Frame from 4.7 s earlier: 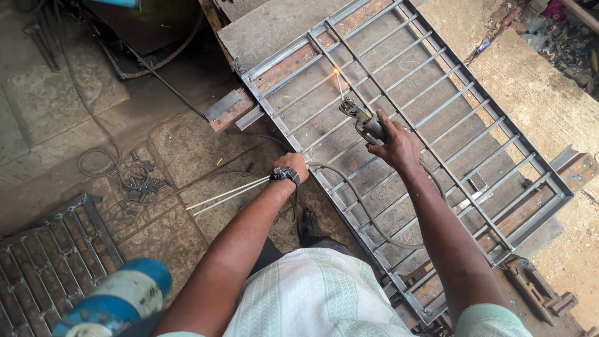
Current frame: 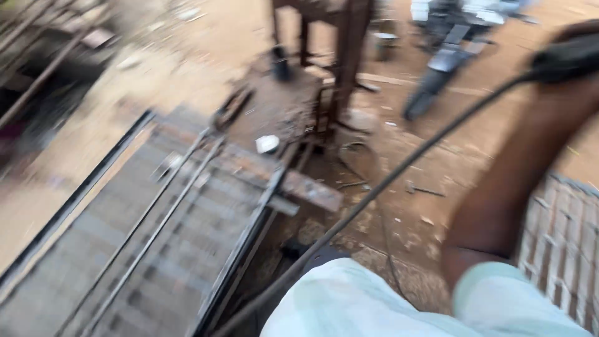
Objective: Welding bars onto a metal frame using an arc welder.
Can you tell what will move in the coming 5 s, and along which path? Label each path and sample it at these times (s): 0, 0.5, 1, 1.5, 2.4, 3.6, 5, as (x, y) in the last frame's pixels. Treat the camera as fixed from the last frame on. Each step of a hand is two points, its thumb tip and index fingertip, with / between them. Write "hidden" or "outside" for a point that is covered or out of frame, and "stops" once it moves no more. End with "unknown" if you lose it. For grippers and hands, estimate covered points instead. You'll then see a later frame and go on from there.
welding electrode holder: (567, 59) (394, 110) (281, 144) (201, 167) (199, 173) (198, 170) (208, 172)
welding cable: (384, 183) (292, 243) (214, 248) (202, 225) stops

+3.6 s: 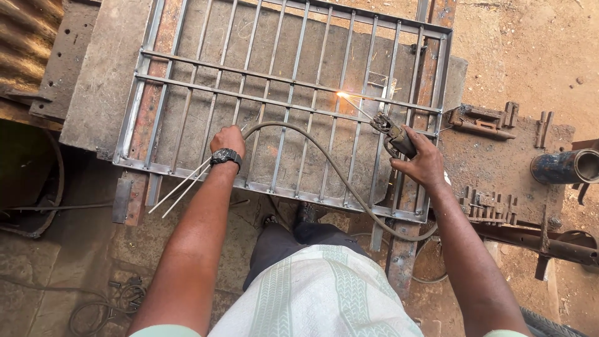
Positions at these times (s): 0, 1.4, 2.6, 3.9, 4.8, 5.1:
welding electrode holder: (397, 137) (399, 154) (396, 160) (396, 162) (425, 152) (429, 154)
bunch of spare welding rods: (183, 186) (173, 186) stops
left hand: (235, 138)/(234, 139) (240, 141)/(227, 136) (239, 144)/(229, 138) (239, 145)/(223, 135) stops
right hand: (391, 161)/(405, 126) (395, 174)/(407, 138) (394, 184)/(401, 145) (395, 188)/(401, 149) (412, 175)/(429, 142) (424, 174)/(442, 144)

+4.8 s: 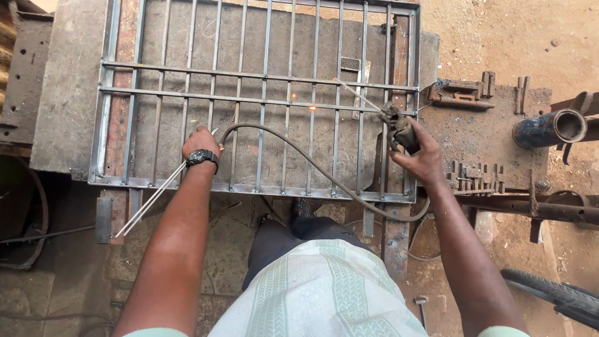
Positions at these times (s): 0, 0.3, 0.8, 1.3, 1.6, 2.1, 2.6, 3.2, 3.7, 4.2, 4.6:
welding electrode holder: (402, 130) (407, 132) (416, 133) (415, 132) (416, 133) (417, 132) (416, 131) (415, 132) (427, 143) (415, 152) (416, 152)
bunch of spare welding rods: (154, 197) (152, 197) (152, 200) (150, 200) (150, 200) (150, 200) (150, 200) (148, 200) (144, 201) stops
right hand: (393, 154)/(405, 120) (404, 152)/(418, 120) (411, 154)/(426, 122) (409, 154)/(426, 123) (411, 154)/(426, 123) (411, 153)/(427, 122) (410, 153)/(427, 120) (408, 154)/(426, 121) (424, 162)/(440, 131) (413, 172)/(426, 140) (411, 173)/(425, 141)

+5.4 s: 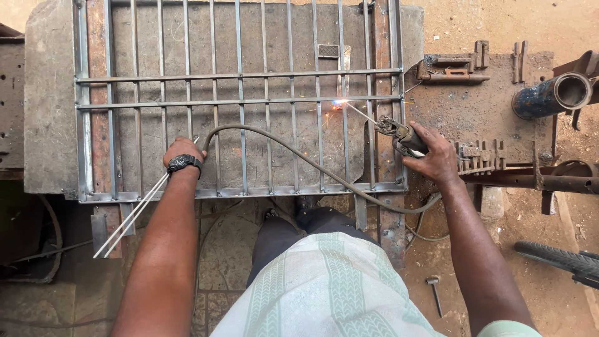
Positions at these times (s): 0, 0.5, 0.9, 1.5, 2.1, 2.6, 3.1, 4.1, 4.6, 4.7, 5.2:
welding electrode holder: (405, 137) (405, 136) (405, 136) (406, 134) (411, 130) (559, 163) (592, 262) outside outside outside outside
bunch of spare welding rods: (135, 213) (134, 213) (134, 214) (135, 214) (134, 216) (136, 212) (170, 271) outside hidden hidden hidden
welding cable: (304, 158) (304, 158) (304, 159) (305, 160) (308, 159) (321, 164) (328, 200) outside (442, 274) (450, 250) (482, 180)
left hand: (205, 152)/(177, 143) (205, 153)/(177, 145) (205, 153)/(177, 146) (205, 153)/(176, 144) (204, 152)/(175, 145) (188, 145)/(181, 141) (188, 226)/(182, 225) outside unknown
right hand: (402, 157)/(413, 121) (402, 157)/(413, 121) (401, 160)/(413, 122) (404, 157)/(413, 119) (409, 156)/(419, 118) (573, 158)/(598, 140) outside/(590, 245) outside outside outside outside

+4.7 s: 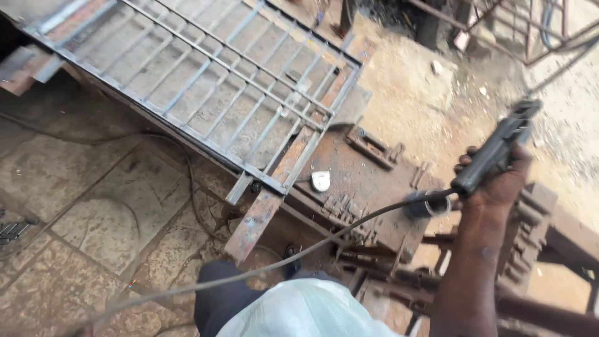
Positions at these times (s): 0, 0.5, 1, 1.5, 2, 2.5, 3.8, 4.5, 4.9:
welding electrode holder: (494, 150) (521, 41) (396, 103) (382, 106) (386, 109) (386, 111) (380, 107) (371, 112) (379, 109)
welding cable: (281, 263) (318, 187) (346, 195) (352, 179) (350, 182) (348, 182) stops
right hand: (519, 146)/(491, 138) (519, 43)/(514, 28) (394, 106)/(388, 87) (387, 116)/(381, 94) (389, 118)/(383, 98) (389, 118)/(383, 100) (382, 120)/(380, 95) (381, 133)/(377, 101) (384, 122)/(380, 103)

